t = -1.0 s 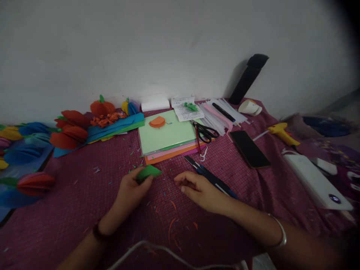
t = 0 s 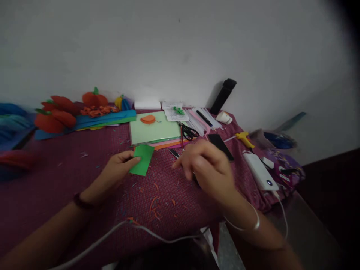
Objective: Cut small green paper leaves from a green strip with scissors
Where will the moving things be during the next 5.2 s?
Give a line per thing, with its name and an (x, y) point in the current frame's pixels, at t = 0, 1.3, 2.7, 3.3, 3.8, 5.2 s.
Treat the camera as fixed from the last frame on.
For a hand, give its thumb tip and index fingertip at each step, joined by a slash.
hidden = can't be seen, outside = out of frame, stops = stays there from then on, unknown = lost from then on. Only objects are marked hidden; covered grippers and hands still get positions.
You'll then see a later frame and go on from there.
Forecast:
small green paper piece: (142, 160) (155, 165) (154, 160) (154, 158) (157, 157) (156, 162)
green paper rectangle: hidden hidden hidden hidden (152, 168) (149, 184)
left hand: (142, 157)/(143, 158) (155, 166)/(154, 162) (153, 166)/(152, 156) (149, 161)/(148, 158) (146, 164)/(146, 150) (157, 173)/(155, 164)
right hand: (183, 159)/(182, 168) (164, 160)/(160, 160) (169, 158)/(168, 154) (165, 158)/(166, 160) (167, 157)/(167, 158) (161, 166)/(162, 167)

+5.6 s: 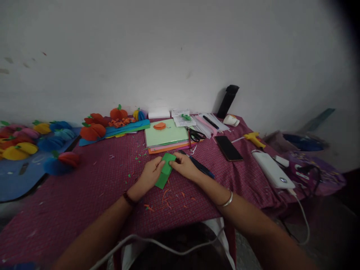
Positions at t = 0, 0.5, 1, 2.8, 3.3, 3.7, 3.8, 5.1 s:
small green paper piece: (168, 160) (168, 160) (149, 151) hidden hidden (147, 155) (144, 154) (153, 160)
black-handled scissors: (195, 135) (195, 135) (195, 135) hidden hidden hidden (171, 153) (175, 165)
left hand: (167, 162)/(164, 169) (169, 164)/(167, 163) (154, 154)/(151, 154) unknown
right hand: (170, 163)/(172, 164) (170, 162)/(172, 163) (200, 170)/(197, 159) unknown

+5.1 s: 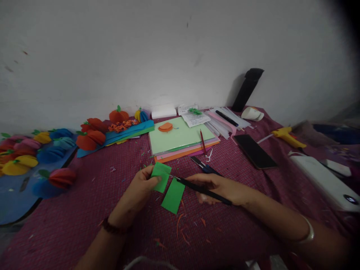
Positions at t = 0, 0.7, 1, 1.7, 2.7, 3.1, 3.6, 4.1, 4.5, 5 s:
small green paper piece: (161, 177) (161, 177) (162, 175) (162, 174) (165, 167) (165, 168) (159, 167) (153, 161) (161, 165) (162, 166)
left hand: (165, 178)/(167, 173) (167, 178)/(167, 174) (165, 176)/(166, 173) (166, 175)/(166, 175) (162, 171)/(157, 175) (162, 172)/(157, 176) (158, 169)/(153, 175) (152, 165)/(147, 170) (159, 167)/(154, 173) (160, 168)/(156, 174)
right hand: (198, 200)/(183, 182) (199, 204)/(182, 184) (199, 199)/(184, 182) (197, 196)/(184, 183) (195, 187)/(186, 178) (194, 189)/(186, 179) (196, 188)/(188, 179) (196, 196)/(184, 184) (194, 195)/(184, 186) (192, 193)/(184, 186)

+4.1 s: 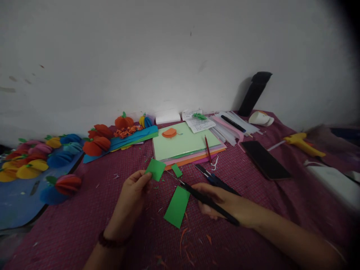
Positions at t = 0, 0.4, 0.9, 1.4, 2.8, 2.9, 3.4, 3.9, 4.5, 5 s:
small green paper piece: (156, 170) (163, 174) (165, 175) (165, 175) (161, 179) (159, 177) (151, 172) (159, 178) stops
left hand: (154, 174)/(150, 179) (161, 176)/(157, 183) (162, 177)/(158, 184) (163, 179)/(158, 184) (161, 179)/(155, 185) (158, 177)/(153, 183) (151, 173)/(148, 177) (161, 176)/(157, 181) stops
right hand: (200, 212)/(188, 195) (198, 210)/(188, 198) (196, 207)/(187, 197) (195, 209)/(187, 197) (197, 207)/(191, 196) (198, 208)/(190, 196) (199, 211)/(188, 196) (193, 212)/(186, 199) stops

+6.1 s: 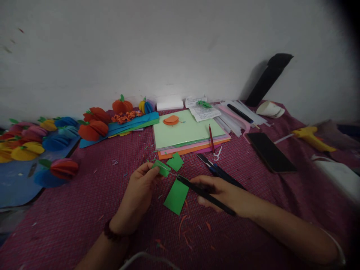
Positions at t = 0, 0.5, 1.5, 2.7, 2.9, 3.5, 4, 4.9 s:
small green paper piece: (162, 168) (152, 188) (156, 156) (160, 165) (161, 167) (164, 166) (167, 175) (195, 165)
black-handled scissors: (197, 189) (188, 206) (213, 145) (184, 134) stops
thin green paper sliver: hidden hidden hidden (160, 156) (151, 154) (152, 162) stops
left hand: (163, 167)/(159, 170) (151, 187)/(147, 190) (155, 157)/(154, 161) (155, 163)/(153, 169) (149, 161)/(147, 168) (158, 168)/(157, 175) (162, 174)/(164, 172) (194, 171)/(194, 174)
right hand: (196, 203)/(188, 192) (188, 224)/(180, 212) (224, 155)/(217, 143) (161, 169)/(161, 172) (161, 171)/(163, 173) (164, 171)/(168, 171) (167, 179)/(169, 181) (200, 168)/(199, 170)

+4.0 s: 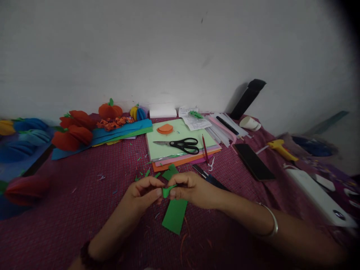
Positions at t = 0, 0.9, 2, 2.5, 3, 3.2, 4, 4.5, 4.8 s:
small green paper piece: (168, 191) (195, 179) (191, 189) (193, 186) (192, 179) (193, 178) (193, 184) stops
left hand: (163, 190)/(164, 188) (195, 186)/(195, 188) (186, 184)/(187, 188) (190, 188)/(188, 191) (186, 181)/(181, 185) (186, 181)/(183, 179) (190, 189)/(188, 188) (187, 189)/(187, 188) (189, 189)/(186, 186)
right hand: (168, 197)/(171, 199) (200, 181)/(199, 183) (198, 187)/(189, 187) (197, 189)/(191, 177) (198, 181)/(202, 182) (200, 176)/(204, 179) (198, 187)/(198, 186) (198, 190)/(197, 183) (197, 186)/(196, 183)

